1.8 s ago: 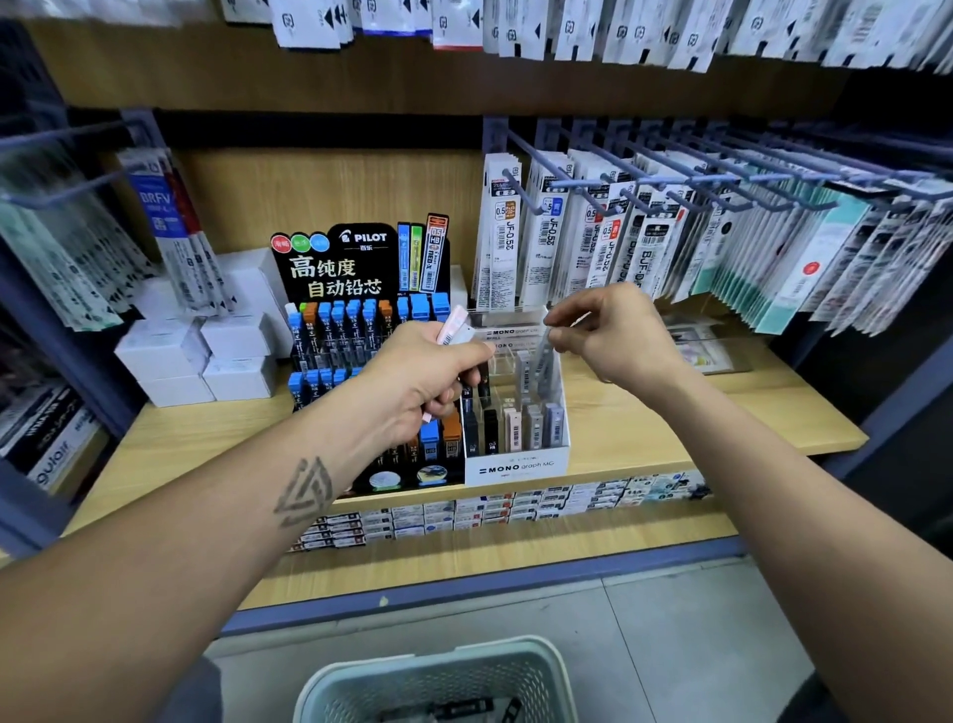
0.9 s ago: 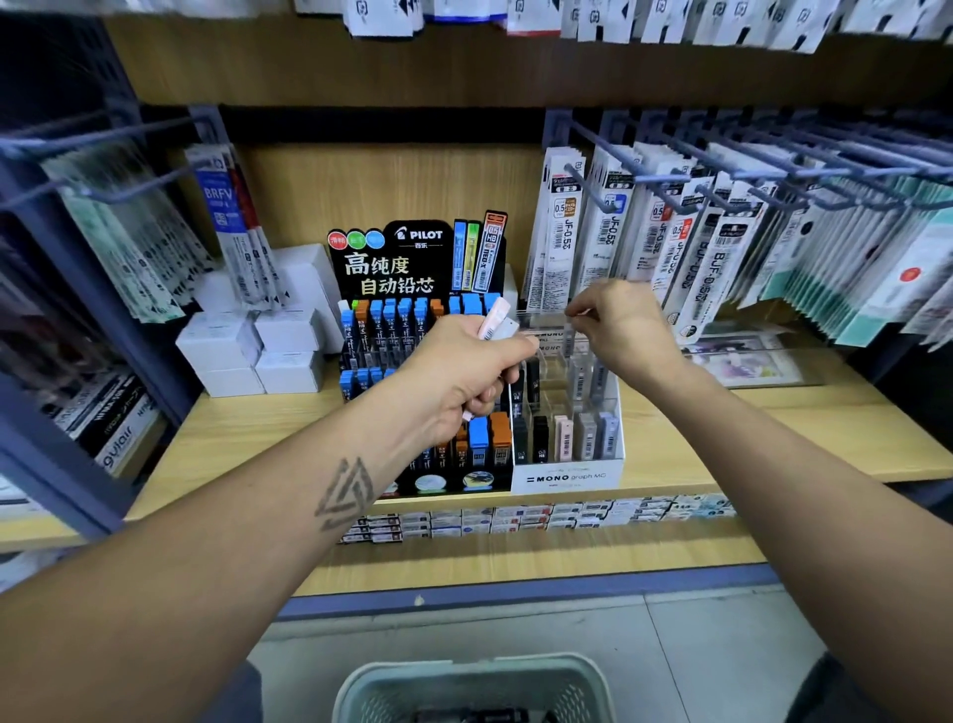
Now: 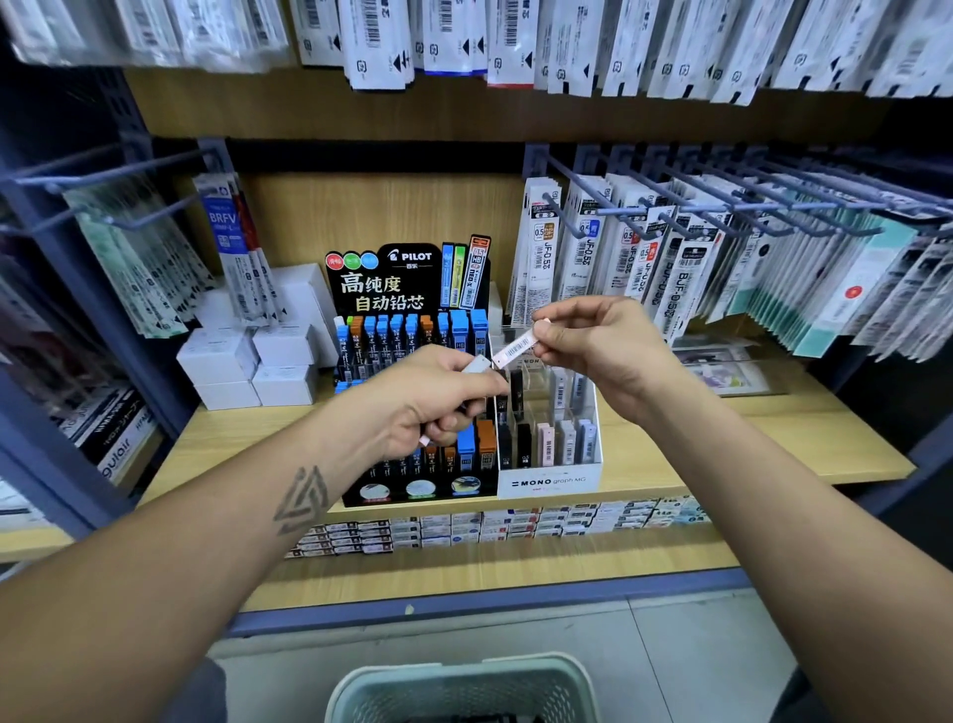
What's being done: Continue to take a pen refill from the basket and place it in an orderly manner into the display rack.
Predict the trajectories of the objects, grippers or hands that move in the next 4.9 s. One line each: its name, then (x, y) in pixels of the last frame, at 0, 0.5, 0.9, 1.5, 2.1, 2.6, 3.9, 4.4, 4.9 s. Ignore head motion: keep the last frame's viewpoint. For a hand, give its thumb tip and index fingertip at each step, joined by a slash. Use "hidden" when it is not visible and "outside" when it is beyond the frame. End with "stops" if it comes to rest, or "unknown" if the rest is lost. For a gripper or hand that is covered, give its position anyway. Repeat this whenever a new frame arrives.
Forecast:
pink lead refill case: (515, 349) (536, 364) (555, 420) (547, 444) stops
white lead refill case: (476, 365) (482, 361) (472, 358) (486, 367) (490, 372) (489, 372) (503, 358) (522, 365) (549, 353)
pink lead refill case: (424, 440) (442, 436) (431, 433) (442, 442) (444, 447) (443, 448) (415, 431) (439, 435) (452, 426)
left hand: (506, 390)/(500, 392) (505, 376)/(502, 383) (499, 374)/(491, 384) (512, 385)/(500, 396) (514, 390)/(501, 400) (514, 391)/(500, 402) (480, 377)/(482, 378) (506, 377)/(512, 387) (514, 359)/(514, 373)
right hand: (537, 338)/(535, 323) (563, 353)/(561, 339) (554, 410)/(547, 398) (542, 424)/(537, 407) (543, 427)/(543, 421) (565, 423)/(541, 422) (522, 369)/(512, 341) (535, 342)/(537, 332) (567, 332)/(567, 321)

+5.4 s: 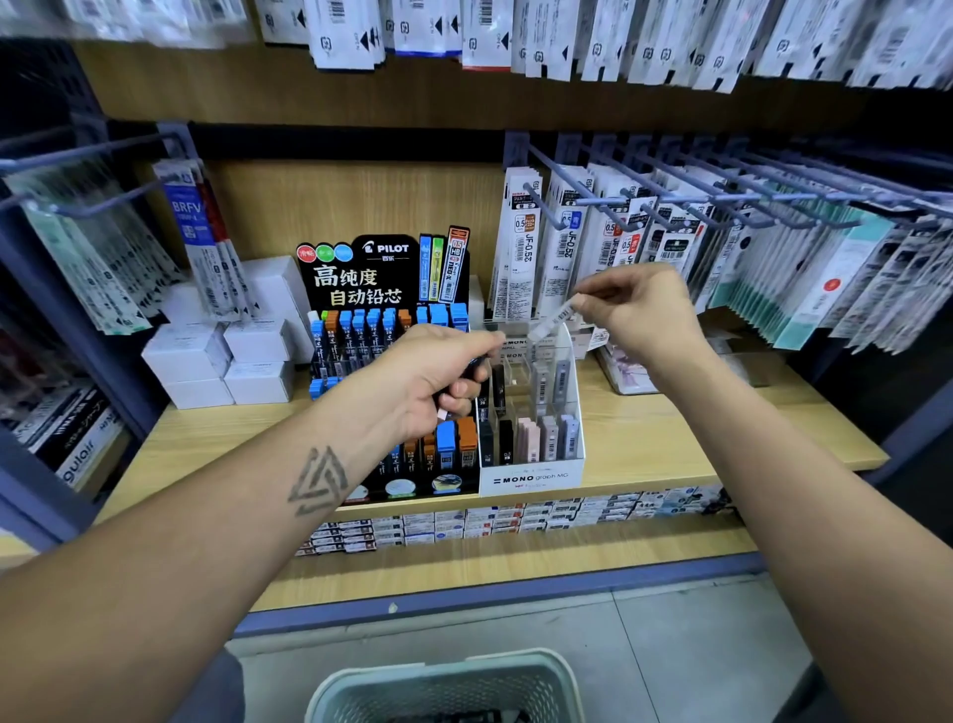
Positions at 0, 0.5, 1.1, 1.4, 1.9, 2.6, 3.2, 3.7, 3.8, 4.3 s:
white lead refill case: (551, 322) (526, 332) (537, 338) (535, 340) (535, 339) hidden hidden hidden hidden hidden
black lead refill case: (475, 365) hidden hidden hidden (461, 366) (456, 355) (535, 320) (511, 373) (507, 380) (501, 393)
pink lead refill case: (442, 413) (445, 416) (435, 407) (434, 411) (429, 416) (366, 419) (438, 380) (435, 379) stops
left hand: (501, 345)/(499, 358) (505, 363)/(504, 363) (498, 347)/(484, 357) (496, 350)/(487, 360) (480, 328)/(484, 358) (435, 347)/(435, 358) (447, 353)/(457, 342) (460, 344)/(463, 353) stops
right hand: (574, 302)/(574, 293) (557, 309)/(556, 296) (541, 315)/(537, 311) (541, 322)/(534, 319) (549, 322)/(540, 319) (473, 365)/(474, 354) (541, 308)/(535, 286) (505, 366)/(499, 353) (503, 369)/(496, 358) (518, 372)/(501, 373)

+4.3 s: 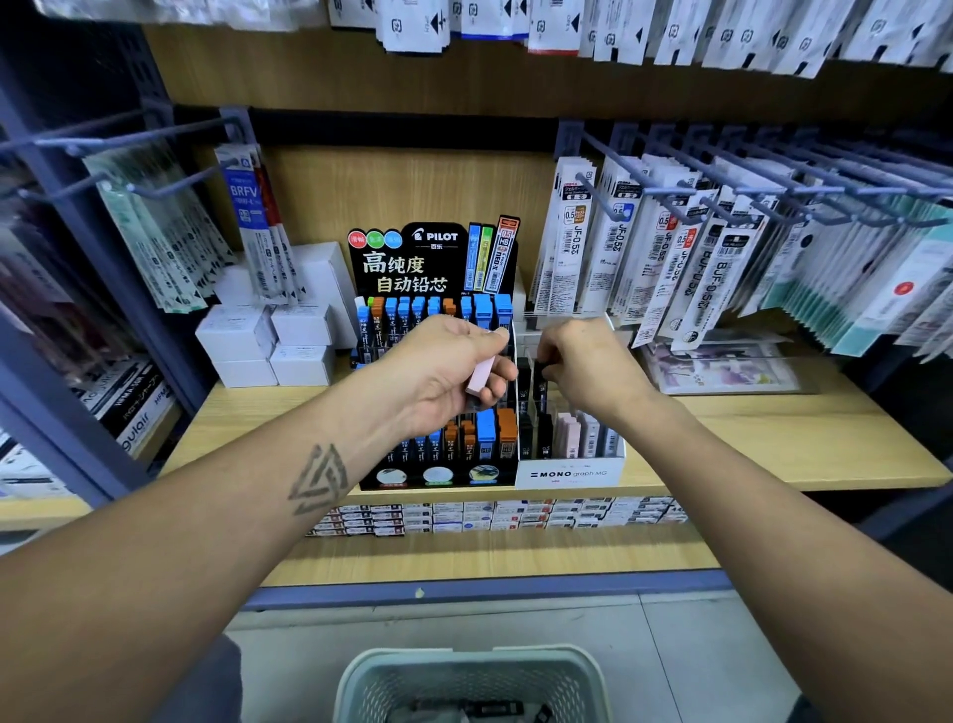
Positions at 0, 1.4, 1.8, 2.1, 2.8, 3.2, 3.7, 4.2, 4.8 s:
pink lead refill case: (481, 373) (565, 314) (576, 346) (572, 362) (556, 387) stops
slim blue-capped lead tube: (472, 401) (496, 360) (492, 369) (490, 372) (497, 373) (493, 389) (481, 345) (415, 375) (375, 391)
left hand: (506, 339)/(507, 348) (519, 341)/(529, 346) (517, 351)/(526, 356) (512, 352)/(522, 356) (507, 360)/(523, 361) (511, 365)/(523, 373) (402, 349)/(414, 356) (322, 390)/(377, 338) (332, 407)/(370, 367)
right hand: (559, 367)/(543, 367) (596, 308)/(597, 296) (587, 329)/(589, 321) (570, 344)/(571, 334) (566, 352)/(565, 353) (521, 356)/(515, 341) (499, 321)/(505, 313) (419, 346)/(418, 339) (375, 377)/(383, 369)

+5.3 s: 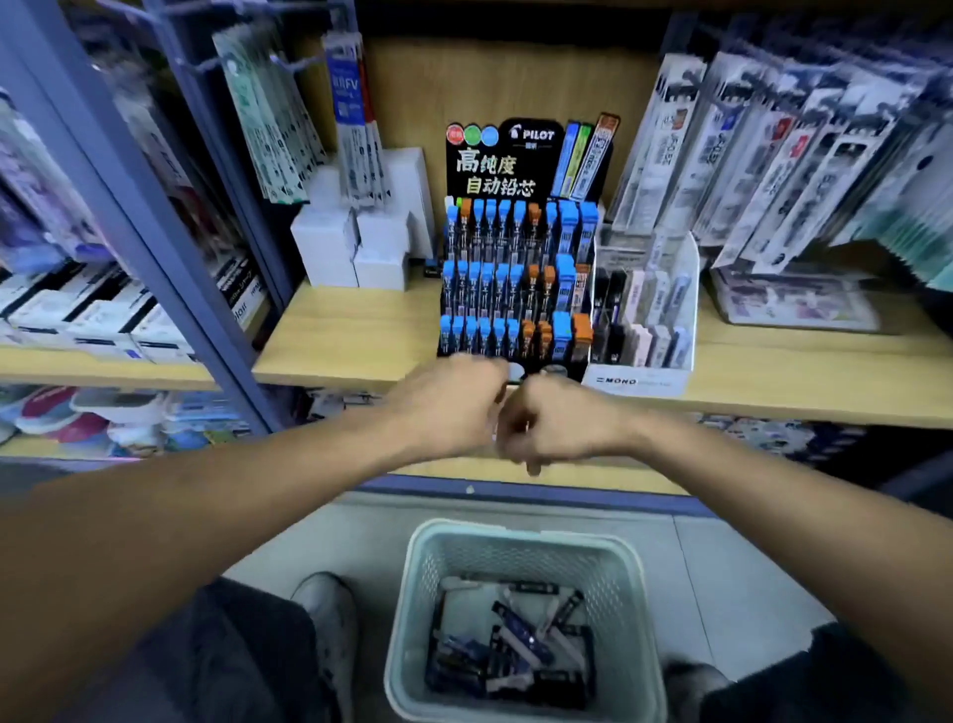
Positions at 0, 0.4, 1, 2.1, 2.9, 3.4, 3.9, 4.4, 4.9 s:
pink lead refill case: hidden hidden hidden (516, 605) (528, 606) (542, 617) (633, 331) (634, 251) (664, 266)
wide blue HB lead case: hidden hidden hidden hidden (486, 592) (511, 605) (563, 358) (569, 220) (596, 215)
black lead refill case: hidden hidden hidden hidden hidden hidden hidden (591, 223) (615, 217)
slim blue-capped lead tube: hidden hidden hidden hidden hidden hidden (535, 452) (561, 325) (575, 314)
left hand: (481, 396)/(491, 396) (490, 621)/(484, 613) (506, 669)/(483, 621) (531, 618)/(518, 618) (524, 619)/(530, 612) (519, 651)/(524, 640) (580, 389)/(574, 382) (604, 249)/(608, 252) (624, 243)/(624, 248)
right hand: (515, 445)/(514, 458) (567, 631)/(567, 619) (525, 668)/(560, 602) (518, 634)/(504, 609) (521, 631)/(517, 614) (534, 610)/(542, 613) (645, 353)/(625, 332) (649, 285)/(641, 259) (656, 265)/(649, 231)

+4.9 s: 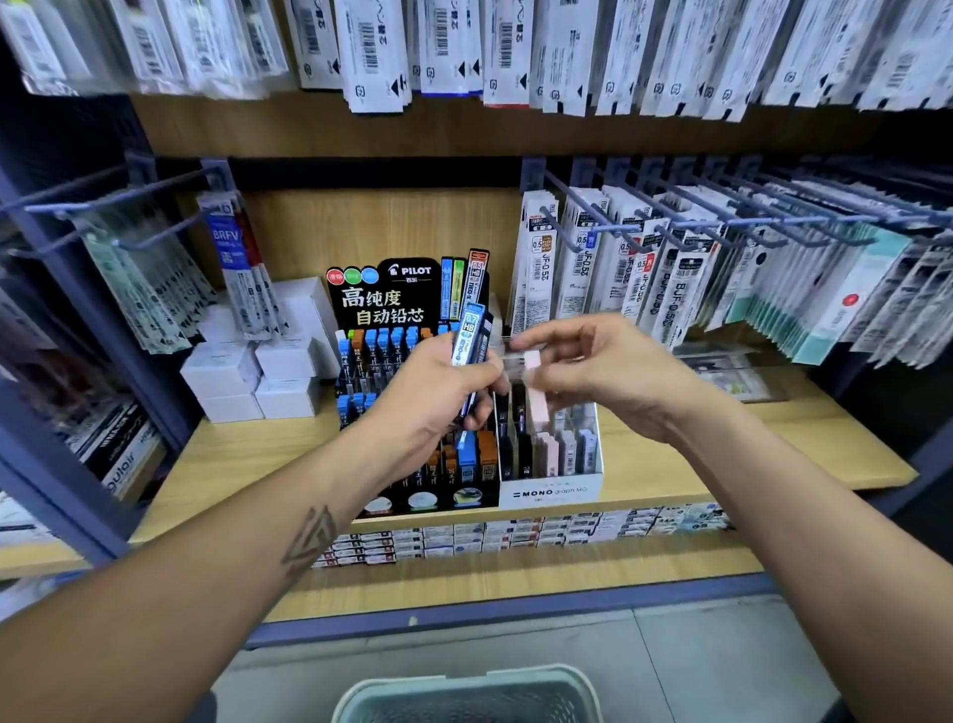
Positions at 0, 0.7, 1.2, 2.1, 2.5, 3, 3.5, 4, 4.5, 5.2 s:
pink lead refill case: (535, 385) (546, 378) (539, 407) stops
wide blue HB lead case: (468, 338) (462, 344) (460, 343) (486, 377) (462, 366) (455, 356) (504, 462) (650, 614) (679, 641) (585, 546)
black lead refill case: (484, 340) hidden hidden (503, 385) (515, 374) (534, 494) (534, 494) hidden hidden (629, 592)
slim blue-capped lead tube: (462, 437) hidden hidden (468, 470) (442, 458) (443, 451) (446, 557) (619, 703) (659, 721) (540, 635)
left hand: (498, 362)/(500, 365) (485, 370)/(484, 370) (486, 373)/(487, 372) (523, 403)/(519, 399) (491, 393)/(496, 396) (481, 383)/(486, 380) (520, 505)/(522, 505) (656, 654)/(661, 651) (676, 677)/(687, 679) (595, 582)/(594, 589)
right hand: (529, 383)/(521, 348) (552, 358)/(547, 353) (530, 387)/(529, 384) (504, 366)/(494, 352) (525, 357)/(522, 336) (502, 371)/(499, 346) (584, 548)/(570, 545) (703, 698)/(700, 689) outside/(733, 722) (635, 567)/(624, 548)

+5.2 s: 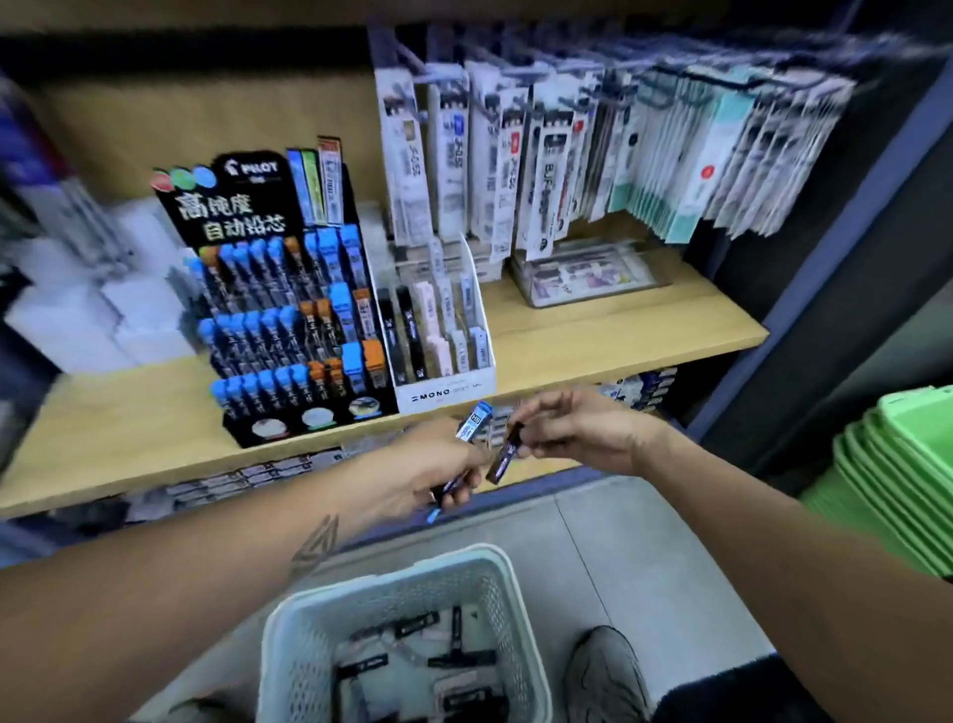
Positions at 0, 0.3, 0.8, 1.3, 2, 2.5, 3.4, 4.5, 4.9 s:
wide blue HB lead case: (472, 426) (341, 344) (269, 276) (287, 240) (303, 224) (282, 225) (191, 233) (80, 230) (85, 237)
black lead refill case: (505, 455) (364, 333) (300, 256) (346, 239) (391, 304) hidden hidden hidden hidden
slim blue-capped lead tube: (435, 511) (331, 466) (277, 395) (292, 359) (303, 342) (317, 318) (273, 266) (205, 327) (203, 340)
left hand: (484, 456)/(483, 462) (380, 375)/(390, 383) (311, 300)/(325, 311) (323, 269)/(329, 272) (334, 259)/(343, 271) (330, 256)/(341, 252) (223, 283)/(221, 272) (125, 277)/(133, 270) (126, 287)/(132, 280)
right hand: (520, 437)/(508, 422) (393, 338)/(366, 302) (333, 268)/(307, 229) (379, 229)/(370, 203) (403, 286)/(390, 282) (343, 254)/(342, 249) (310, 274)/(298, 249) (197, 301)/(185, 288) (206, 317)/(195, 319)

